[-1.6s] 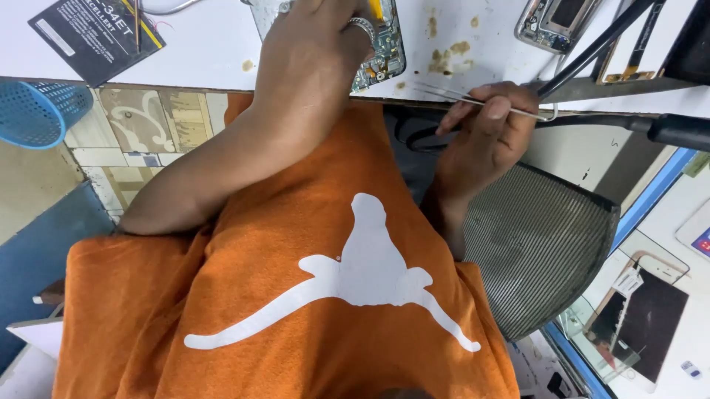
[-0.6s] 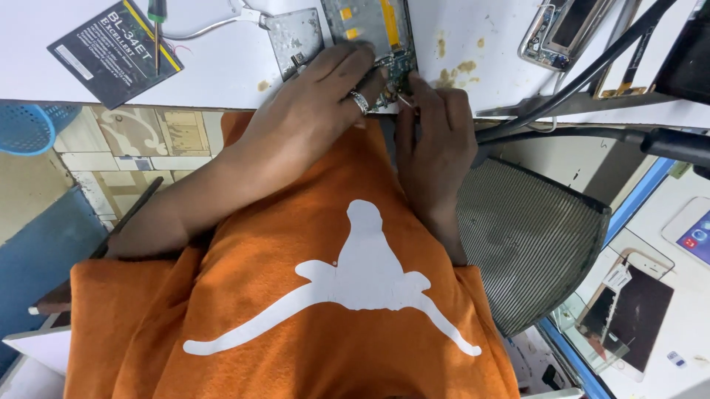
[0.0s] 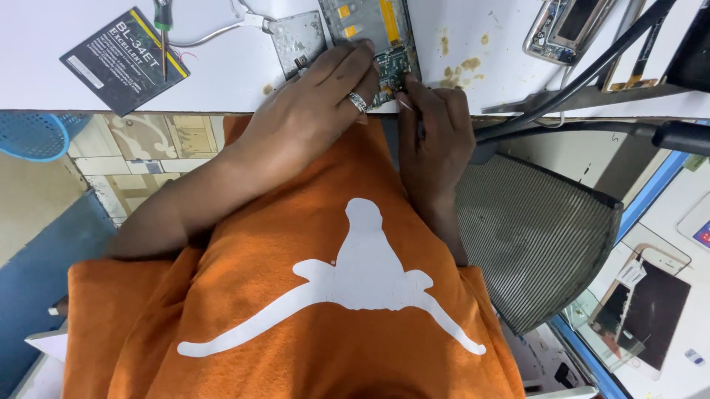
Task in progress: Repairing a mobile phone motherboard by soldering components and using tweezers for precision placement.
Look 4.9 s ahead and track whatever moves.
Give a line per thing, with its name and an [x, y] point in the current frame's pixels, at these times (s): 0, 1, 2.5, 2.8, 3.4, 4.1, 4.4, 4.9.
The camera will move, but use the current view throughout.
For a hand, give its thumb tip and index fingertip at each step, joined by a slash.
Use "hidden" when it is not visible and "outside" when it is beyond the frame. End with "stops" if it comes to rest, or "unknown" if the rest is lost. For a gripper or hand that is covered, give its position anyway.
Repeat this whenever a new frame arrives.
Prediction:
opened phone chassis with yellow flex cable: [369, 28] [367, 34] [371, 37] [374, 30] [403, 40] [411, 46] stops
green phone motherboard: [390, 75] [389, 77] [386, 77] [390, 74] [443, 77] [450, 83] [450, 76] [449, 66]
metal tweezers: [404, 102] [413, 90] [414, 104] [410, 102] [436, 121] hidden hidden hidden
left hand: [357, 92]/[375, 70] [357, 96]/[362, 83] [358, 75]/[347, 72] [355, 75]/[359, 63] [399, 103]/[392, 103] [408, 110]/[397, 109] unknown
right hand: [403, 95]/[412, 77] [416, 82]/[417, 66] [393, 93]/[423, 67] [397, 94]/[427, 66] [428, 104]/[476, 86] [436, 117]/[487, 91] [436, 126]/[423, 134] [415, 122]/[393, 127]

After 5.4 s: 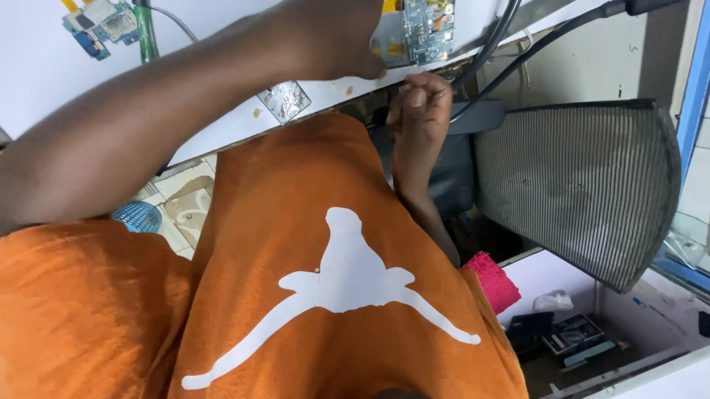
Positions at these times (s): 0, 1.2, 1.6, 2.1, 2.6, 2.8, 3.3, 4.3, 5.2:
opened phone chassis with yellow flex cable: [386, 31] [289, 137] [278, 135] [263, 130] [266, 128] [265, 127] [275, 121] [282, 122] [297, 111]
green phone motherboard: [429, 30] [308, 103] [297, 108] [281, 98] [284, 97] [283, 96] [291, 93] [296, 98] [308, 85]
metal tweezers: hidden [359, 109] [347, 106] [324, 96] [329, 97] [326, 103] [318, 93] [328, 112] [372, 86]
left hand: [378, 74]/[364, 41] [263, 123]/[263, 101] [247, 117]/[249, 105] [245, 117]/[248, 100] [245, 116]/[254, 96] [249, 119]/[255, 94] [266, 118]/[274, 95] [260, 113]/[283, 100] [260, 86]/[264, 80]
right hand: [420, 88]/[409, 86] [328, 111]/[337, 90] [304, 136]/[332, 71] [279, 118]/[307, 61] [282, 115]/[308, 63] [282, 114]/[311, 61] [287, 100]/[317, 74] [294, 108]/[340, 110] [340, 96]/[355, 55]

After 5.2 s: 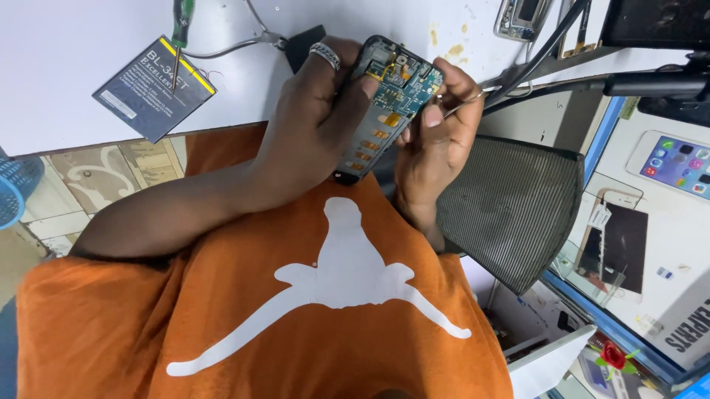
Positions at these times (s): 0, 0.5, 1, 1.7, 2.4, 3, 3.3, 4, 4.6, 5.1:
opened phone chassis with yellow flex cable: [383, 111] [401, 118] [418, 132] [397, 108] [412, 65] [397, 62] stops
green phone motherboard: [405, 89] [423, 100] [439, 123] [413, 78] [434, 31] [412, 25] [409, 22] [416, 20] stops
metal tweezers: [460, 105] [466, 106] [482, 143] [468, 87] [480, 46] [448, 27] [447, 23] [452, 21] [478, 69] [459, 69]
left hand: [370, 79]/[366, 72] [385, 97]/[381, 83] [396, 127]/[393, 109] [397, 97]/[386, 62] [391, 91]/[370, 24] [375, 82]/[366, 72] [373, 83]/[367, 76] [378, 69]/[377, 41] [378, 65]/[373, 20] [378, 62]/[373, 10]
right hand: [433, 108]/[443, 68] [445, 108]/[439, 113] [458, 137]/[453, 131] [445, 86]/[437, 91] [458, 43]/[452, 72] [438, 30]/[491, 1] [432, 30]/outside [440, 29]/[451, 5] [460, 57]/[463, 43] [439, 57]/[443, 37]

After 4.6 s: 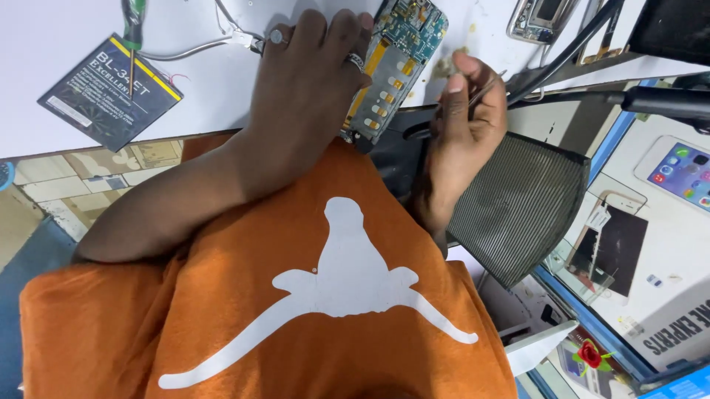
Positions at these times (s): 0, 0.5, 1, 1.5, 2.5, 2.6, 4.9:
opened phone chassis with yellow flex cable: [392, 72] [392, 70] [390, 64] [386, 57] [381, 51] [379, 50] [383, 63]
green phone motherboard: [416, 31] [415, 29] [414, 26] [410, 21] outside outside [417, 15]
metal tweezers: [479, 93] [458, 87] [451, 82] [436, 65] [413, 41] [408, 39] [422, 55]
left hand: [368, 75]/[364, 24] [369, 70]/[364, 13] [367, 72]/[358, 48] [367, 72]/[361, 18] [362, 60]/[350, 31] [356, 58]/[361, 11] unknown
right hand: [460, 78]/[465, 60] [437, 73]/[443, 48] [422, 64]/[434, 56] [405, 50]/[429, 28] [390, 20]/[398, 40] [383, 25]/[395, 32] [401, 37]/[403, 43]

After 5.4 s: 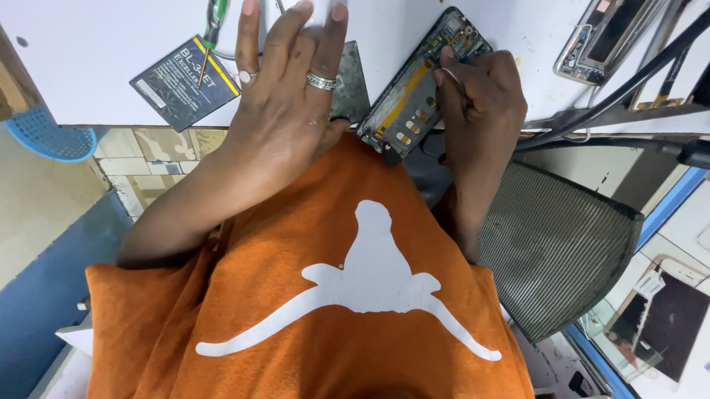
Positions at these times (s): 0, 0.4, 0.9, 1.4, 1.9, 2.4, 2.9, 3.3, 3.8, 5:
opened phone chassis with yellow flex cable: [422, 85] [417, 86] [419, 91] [418, 96] [423, 94] [419, 98] [431, 96] stops
green phone motherboard: [458, 45] [454, 47] [458, 51] [453, 55] [457, 54] [457, 59] [453, 93] [449, 93] [450, 90] [486, 73]
metal tweezers: [455, 82] [451, 83] [456, 86] [447, 91] [448, 90] [451, 93] [480, 125] [480, 120] [478, 117] [515, 94]
silver rectangular metal plate: [349, 81] [343, 80] [335, 32] [315, 30] [331, 33] [348, 56] stops
silver wire cutters: [266, 50] [261, 49] [241, 19] [267, 6] [265, 8] outside stops
left hand: [347, 127]/[334, 12] [321, 110]/[332, 26] [362, 54]/[391, 33] [402, 56]/[428, 38] [397, 49]/[431, 36] [411, 56]/[410, 38] [392, 119]/[401, 102] [402, 126]/[398, 120] [400, 125]/[398, 120] [396, 120]/[394, 126]
right hand: [441, 66]/[444, 69] [437, 69]/[440, 75] [442, 71]/[444, 66] [440, 79]/[440, 64] [443, 79]/[444, 68] [443, 91]/[451, 68] [461, 114]/[481, 94] [452, 110]/[478, 83] [451, 111]/[497, 59] [491, 101]/[504, 87]

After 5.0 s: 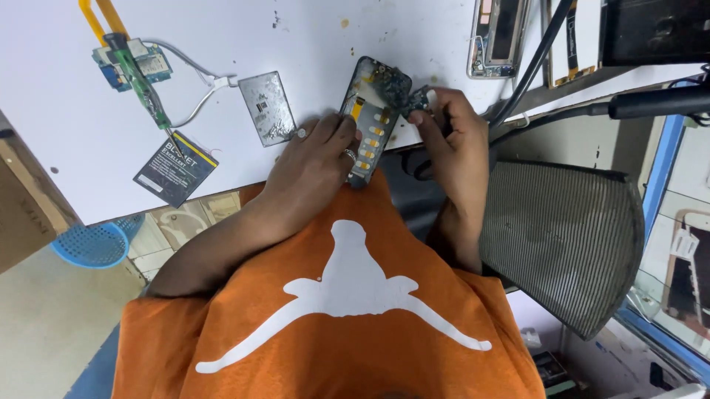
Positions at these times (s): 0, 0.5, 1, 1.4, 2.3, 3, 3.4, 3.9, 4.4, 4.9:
green phone motherboard: [403, 93] [394, 103] [389, 96] [387, 99] [396, 103] [393, 99] [390, 98] [385, 92] [381, 93] [377, 92]
metal tweezers: [432, 102] [426, 102] [423, 95] [417, 100] [437, 103] [433, 97] [430, 96] [421, 92] [411, 95] [399, 90]
right hand: [416, 113]/[420, 100] [410, 118]/[411, 82] [408, 109]/[409, 74] [404, 115]/[414, 76] [420, 115]/[414, 83] [416, 110]/[408, 79] [413, 108]/[406, 77] [407, 102]/[406, 72] [379, 114]/[401, 79] [384, 108]/[396, 65]

